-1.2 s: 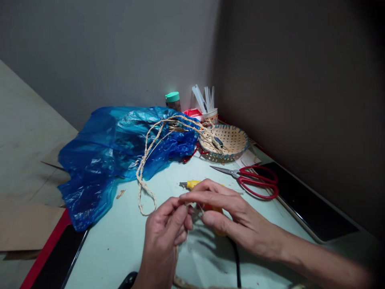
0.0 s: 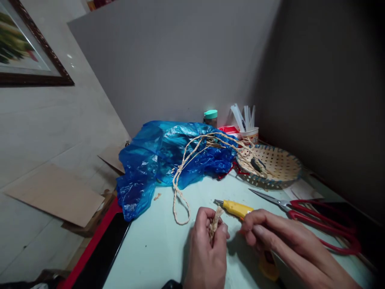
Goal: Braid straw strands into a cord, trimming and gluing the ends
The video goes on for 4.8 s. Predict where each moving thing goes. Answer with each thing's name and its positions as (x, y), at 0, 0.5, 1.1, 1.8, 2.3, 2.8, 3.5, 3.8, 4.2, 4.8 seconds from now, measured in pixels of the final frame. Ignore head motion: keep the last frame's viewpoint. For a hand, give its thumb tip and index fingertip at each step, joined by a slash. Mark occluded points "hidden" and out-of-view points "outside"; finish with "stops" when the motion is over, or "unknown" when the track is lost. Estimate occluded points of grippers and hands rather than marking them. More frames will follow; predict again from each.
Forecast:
braided straw cord with loose tail: (215, 223) (216, 223) (218, 223) (231, 234) (232, 249) (232, 240) (221, 280) outside outside outside

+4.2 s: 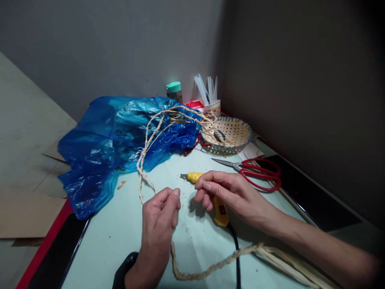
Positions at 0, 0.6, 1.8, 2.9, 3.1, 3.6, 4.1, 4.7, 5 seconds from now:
braided straw cord with loose tail: (175, 265) (176, 266) (175, 266) (187, 232) (186, 240) (199, 199) (200, 194) (191, 228) (188, 227)
left hand: (178, 188)/(174, 213) (185, 187)/(188, 194) (172, 181)/(192, 213) (195, 194)/(189, 189) (196, 198)/(195, 196) (201, 202)/(201, 204) (202, 198)/(204, 208) (192, 200)/(197, 196) (195, 195)/(201, 192)
right hand: (202, 181)/(197, 192) (205, 180)/(208, 200) (217, 196)/(235, 206) (202, 186)/(195, 191) (204, 189)/(197, 190) (198, 198)/(194, 198) (213, 171)/(212, 174) (210, 226)/(191, 209) (207, 207)/(186, 207)

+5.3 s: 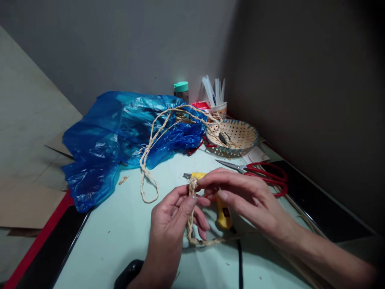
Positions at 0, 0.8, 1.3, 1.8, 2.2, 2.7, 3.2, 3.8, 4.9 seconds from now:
braided straw cord with loose tail: (190, 227) (193, 196) (201, 237) (194, 241) (193, 244) (214, 260) (220, 265) (214, 275) (224, 229)
left hand: (197, 192)/(201, 192) (198, 197)/(196, 198) (208, 202)/(204, 208) (207, 198)/(203, 204) (208, 197)/(203, 202) (208, 200)/(208, 204) (207, 200)/(211, 199) (205, 195)/(208, 202) (245, 268)/(230, 238)
right hand: (218, 190)/(202, 191) (198, 204)/(198, 204) (210, 203)/(218, 219) (228, 176)/(245, 200) (271, 162)/(260, 174) unknown

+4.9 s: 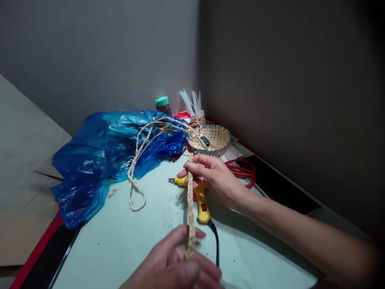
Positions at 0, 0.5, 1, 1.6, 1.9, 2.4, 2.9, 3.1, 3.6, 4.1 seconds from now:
braided straw cord with loose tail: (191, 218) (168, 221) (165, 220) (167, 218) (166, 203) (162, 205) (146, 235) (149, 242) (146, 247) (158, 241)
left hand: (199, 242)/(203, 227) (176, 195)/(177, 200) (171, 193)/(171, 196) (173, 192)/(175, 199) (178, 194)/(176, 204) (177, 193)/(176, 206) (160, 186)/(157, 204) (161, 189)/(167, 201) (154, 183)/(172, 178) (151, 182)/(165, 166)
right hand: (184, 164)/(187, 171) (181, 171)/(177, 156) (181, 182)/(183, 197) (179, 200)/(190, 213) (178, 201)/(190, 211) (176, 207)/(175, 196) (177, 196)/(176, 194) (180, 190)/(173, 195) (178, 191)/(187, 212) (151, 240)/(157, 239)

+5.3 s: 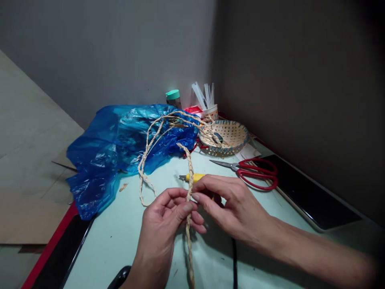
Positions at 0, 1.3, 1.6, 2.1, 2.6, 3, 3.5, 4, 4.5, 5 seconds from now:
braided straw cord with loose tail: (188, 221) (191, 206) (190, 218) (183, 193) (196, 198) (191, 233) (191, 236) (190, 237) (195, 202) (189, 221)
left hand: (196, 198)/(190, 196) (202, 206)/(190, 201) (196, 200)/(192, 203) (188, 194)/(183, 192) (203, 204)/(195, 212) (200, 204)/(198, 204) (185, 195)/(201, 205) (201, 204)/(204, 209) (201, 207)/(199, 206) (187, 194)/(199, 201)
right hand: (197, 194)/(197, 205) (197, 199)/(198, 211) (198, 203)/(204, 220) (202, 171)/(208, 182) (200, 173)/(196, 173) (205, 190)/(190, 186) (203, 198)/(190, 192) (202, 197)/(187, 193) (190, 192)/(187, 195) (193, 182)/(192, 184)

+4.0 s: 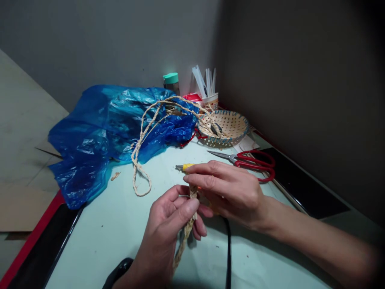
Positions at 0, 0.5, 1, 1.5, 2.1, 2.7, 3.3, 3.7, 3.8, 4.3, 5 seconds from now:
braided straw cord with loose tail: (188, 229) (193, 192) (187, 212) (196, 187) (174, 213) (189, 217) (188, 216) (195, 194) (199, 195) (202, 196) (189, 211)
left hand: (200, 195)/(202, 200) (199, 198)/(196, 197) (185, 184)/(197, 191) (196, 191)/(201, 201) (185, 181)/(188, 189) (192, 189)/(203, 191) (200, 191)/(205, 186) (202, 198)/(208, 205) (205, 199)/(211, 210) (206, 200)/(213, 206) (196, 190)/(207, 202)
right hand: (201, 188)/(185, 183) (189, 183)/(184, 185) (192, 172)/(190, 174) (206, 148)/(201, 151) (187, 187)/(179, 171) (187, 190)/(181, 172) (194, 180)/(187, 157) (195, 167)/(188, 165) (197, 164)/(193, 170) (197, 164)/(199, 169) (188, 186)/(186, 190)

